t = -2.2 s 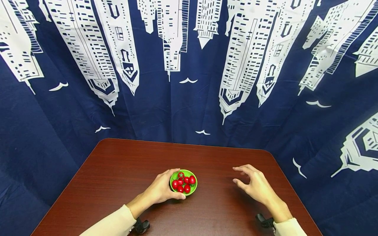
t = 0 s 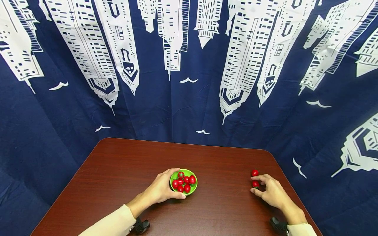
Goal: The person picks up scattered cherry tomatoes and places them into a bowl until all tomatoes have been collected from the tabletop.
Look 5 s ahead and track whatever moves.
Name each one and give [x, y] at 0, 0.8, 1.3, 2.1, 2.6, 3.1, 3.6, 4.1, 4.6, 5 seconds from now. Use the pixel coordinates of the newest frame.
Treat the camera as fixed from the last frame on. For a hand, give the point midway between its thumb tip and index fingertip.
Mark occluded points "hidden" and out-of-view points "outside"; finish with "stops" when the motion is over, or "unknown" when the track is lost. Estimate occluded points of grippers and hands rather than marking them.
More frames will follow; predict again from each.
red cherry tomato: [255, 184] [256, 186] [256, 186] [252, 184] [246, 182] [240, 181] [233, 180] [225, 181] [216, 180] [209, 180]
right hand: [254, 185] [256, 186] [256, 187] [252, 185] [247, 182] [240, 181] [233, 181] [226, 182] [216, 181] [209, 181]

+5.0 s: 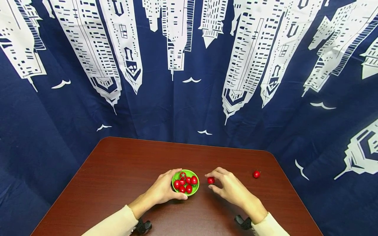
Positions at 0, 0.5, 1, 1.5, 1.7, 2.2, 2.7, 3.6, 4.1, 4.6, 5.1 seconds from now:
red cherry tomato: [211, 180] [203, 180] [194, 180] [189, 179] [189, 179] [185, 185] stops
right hand: [211, 181] [203, 182] [195, 182] [190, 180] [190, 181] [190, 180] [191, 179] [199, 175] [207, 173] [218, 172] [228, 171]

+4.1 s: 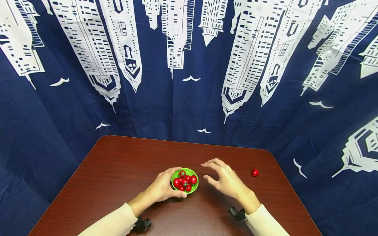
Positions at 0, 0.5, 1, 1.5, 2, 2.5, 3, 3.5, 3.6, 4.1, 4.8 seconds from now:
right hand: [207, 171] [218, 170] [227, 170] [236, 169] [243, 169] [249, 170] [252, 171] [254, 172] stops

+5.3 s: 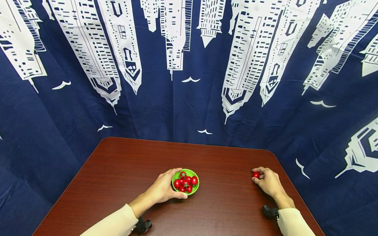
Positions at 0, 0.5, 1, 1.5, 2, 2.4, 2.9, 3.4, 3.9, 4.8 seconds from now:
red cherry tomato: [256, 175] [255, 174] [253, 172] [250, 169] [246, 166] [241, 165] [235, 164] [227, 164] [216, 165] [201, 167]
right hand: [256, 175] [256, 174] [253, 172] [250, 169] [246, 166] [243, 165] [237, 164] [228, 164] [217, 166] [200, 168]

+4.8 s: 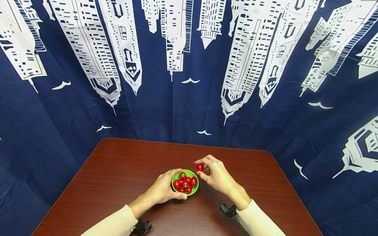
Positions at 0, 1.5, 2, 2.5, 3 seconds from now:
red cherry tomato: [200, 167] [189, 176] stops
right hand: [200, 169] [191, 172] [193, 173] [199, 173] [205, 175]

